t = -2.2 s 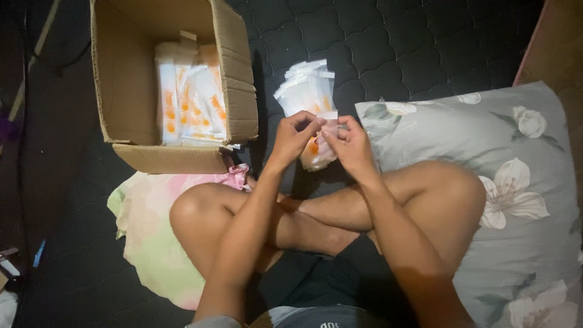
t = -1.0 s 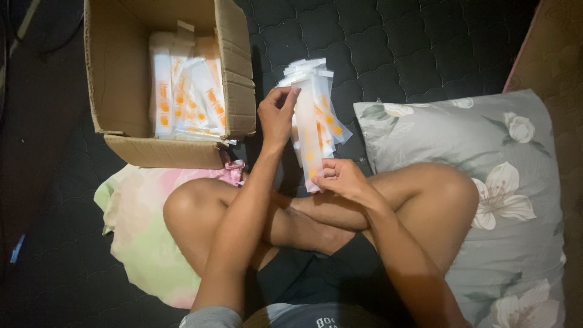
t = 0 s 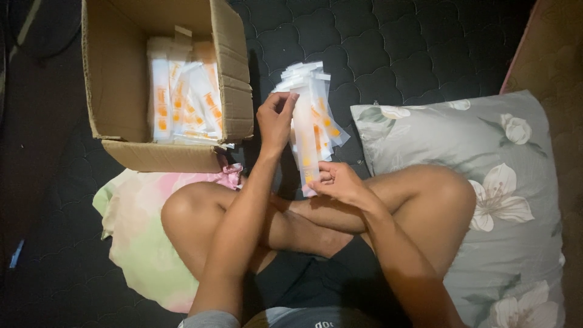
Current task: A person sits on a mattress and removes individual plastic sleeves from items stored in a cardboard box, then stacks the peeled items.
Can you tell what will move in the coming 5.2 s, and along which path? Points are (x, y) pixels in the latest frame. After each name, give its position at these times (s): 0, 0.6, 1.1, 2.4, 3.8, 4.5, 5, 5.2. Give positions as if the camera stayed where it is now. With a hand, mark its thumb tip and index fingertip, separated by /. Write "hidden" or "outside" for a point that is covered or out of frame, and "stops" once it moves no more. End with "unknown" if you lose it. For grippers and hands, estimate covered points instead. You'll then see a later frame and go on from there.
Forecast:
translucent plastic sleeve with orange print: (305, 141) (311, 140) (330, 113) (316, 115) (317, 109) (339, 122) (324, 148) (323, 144)
left hand: (295, 95)/(295, 96) (296, 97)/(295, 98) (277, 112)/(277, 110) (266, 118)/(267, 116) (262, 106)/(261, 104) (294, 139)/(292, 137) (329, 135)/(328, 125) (322, 125)/(320, 122)
right hand: (309, 187)/(304, 167) (326, 178)/(326, 172) (383, 124)/(375, 130) (364, 113)/(365, 114) (362, 116)/(361, 115) (387, 105)/(387, 104) (342, 123)/(337, 118) (331, 131)/(335, 117)

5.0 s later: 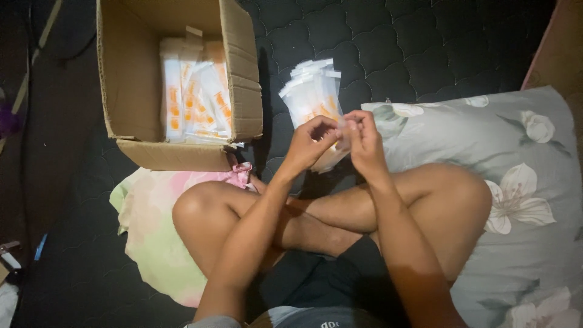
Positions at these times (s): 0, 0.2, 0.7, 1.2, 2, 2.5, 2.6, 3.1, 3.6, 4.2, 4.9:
translucent plastic sleeve with orange print: (335, 146) (334, 142) (319, 136) (319, 137) (322, 136) (322, 136) (324, 134) (343, 141) (339, 134) (312, 132) (309, 131)
left hand: (340, 133)/(339, 123) (334, 122)/(331, 119) (305, 98)/(304, 95) (308, 99)/(307, 97) (308, 99)/(307, 95) (303, 100)/(302, 97) (301, 106)/(297, 101) (332, 156)/(334, 151) (335, 122)/(332, 114) (302, 96)/(301, 96) (298, 94)/(298, 94)
right hand: (353, 121)/(348, 116) (342, 129)/(346, 114) (331, 171)/(329, 162) (332, 176)/(329, 164) (334, 178)/(329, 165) (334, 165)/(331, 162) (342, 151)/(341, 151) (367, 123)/(359, 126) (339, 131)/(342, 123) (322, 161)/(322, 157) (322, 174)/(319, 168)

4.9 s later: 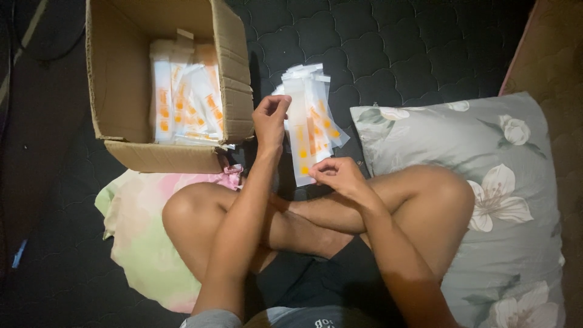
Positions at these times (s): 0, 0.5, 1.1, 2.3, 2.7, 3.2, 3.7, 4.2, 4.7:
translucent plastic sleeve with orange print: hidden hidden hidden hidden hidden (198, 92) (173, 87) (281, 138) (299, 140)
left hand: (288, 97)/(288, 96) (288, 98)/(287, 98) (285, 100)/(285, 100) (169, 99)/(172, 104) (211, 126)/(208, 117) (203, 108)/(202, 99) (172, 102)/(173, 84) (264, 135)/(262, 131) (287, 134)/(289, 129)
right hand: (312, 175)/(309, 170) (313, 177)/(309, 171) (321, 159)/(317, 155) (221, 135)/(221, 128) (219, 96)/(220, 97) (213, 97)/(214, 102) (184, 91)/(189, 100) (303, 136)/(304, 130) (308, 143)/(306, 137)

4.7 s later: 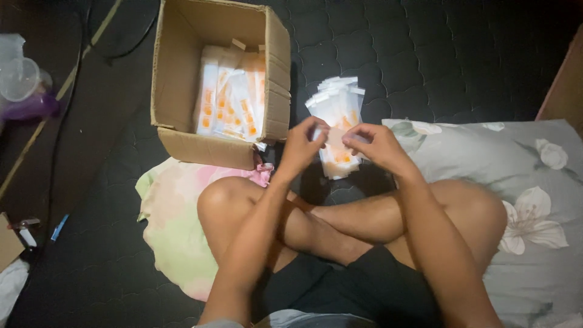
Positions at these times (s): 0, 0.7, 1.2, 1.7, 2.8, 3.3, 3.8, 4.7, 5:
translucent plastic sleeve with orange print: (337, 139) (342, 122) (342, 121) (342, 122) (343, 122) (370, 145) (348, 163) (329, 148) (330, 149)
left hand: (326, 133)/(328, 128) (297, 119)/(298, 115) (296, 118)/(297, 114) (296, 117)/(299, 115) (299, 116)/(301, 113) (343, 170)/(348, 161) (348, 138)/(346, 137) (322, 107)/(322, 107) (322, 107)/(323, 108)
right hand: (345, 143)/(344, 138) (390, 123)/(391, 118) (393, 121)/(392, 119) (391, 122)/(391, 119) (390, 126)/(390, 124) (389, 117)/(388, 114) (353, 138)/(356, 130) (332, 187)/(333, 170) (334, 187)/(336, 169)

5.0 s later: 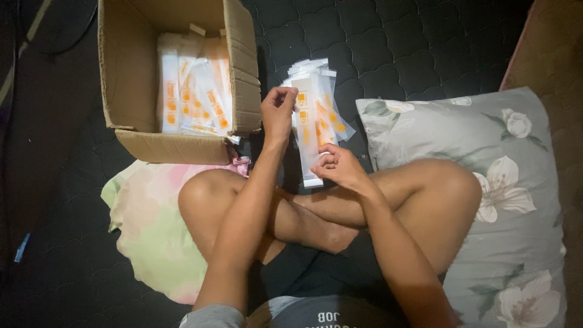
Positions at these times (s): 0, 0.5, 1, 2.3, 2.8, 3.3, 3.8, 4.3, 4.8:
translucent plastic sleeve with orange print: (307, 133) (308, 134) (307, 133) (374, 135) (331, 114) (333, 114) (334, 114) (333, 114) (356, 128)
left hand: (294, 89)/(295, 90) (296, 92)/(297, 93) (298, 90)/(298, 91) (321, 134)/(323, 132) (283, 108)/(283, 107) (283, 110)/(286, 105) (283, 110)/(286, 104) (283, 111)/(285, 105) (314, 150)/(315, 151)
right hand: (314, 171)/(315, 153) (315, 172)/(315, 154) (313, 173)/(315, 155) (328, 129)/(333, 126) (356, 111)/(362, 111) (361, 115)/(365, 115) (361, 114)/(365, 115) (360, 115)/(365, 115) (372, 110)/(373, 109)

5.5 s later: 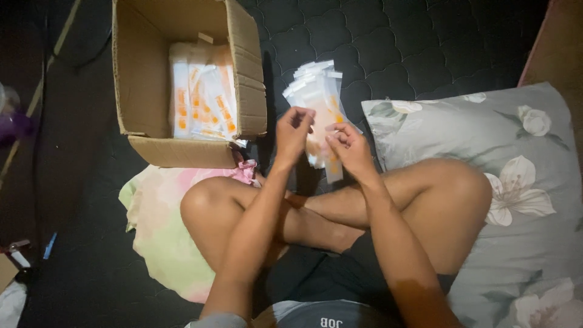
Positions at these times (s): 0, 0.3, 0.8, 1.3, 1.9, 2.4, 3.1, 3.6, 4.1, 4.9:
translucent plastic sleeve with orange print: (326, 143) (317, 134) (312, 128) (312, 130) (311, 130) (325, 124) (331, 131) (317, 138) stops
left hand: (313, 112)/(313, 114) (304, 99)/(304, 100) (298, 94)/(300, 93) (299, 95)/(299, 93) (298, 95)/(298, 92) (311, 120)/(313, 112) (324, 118)/(326, 116) (304, 97)/(305, 98) (296, 97)/(298, 101) (298, 98)/(300, 101)
right hand: (330, 138)/(332, 129) (326, 155)/(327, 146) (326, 173)/(322, 159) (325, 174)/(321, 160) (322, 173)/(322, 161) (335, 141)/(338, 141) (341, 121)/(334, 117) (322, 145)/(321, 141) (327, 165)/(325, 166) (326, 167)/(324, 168)

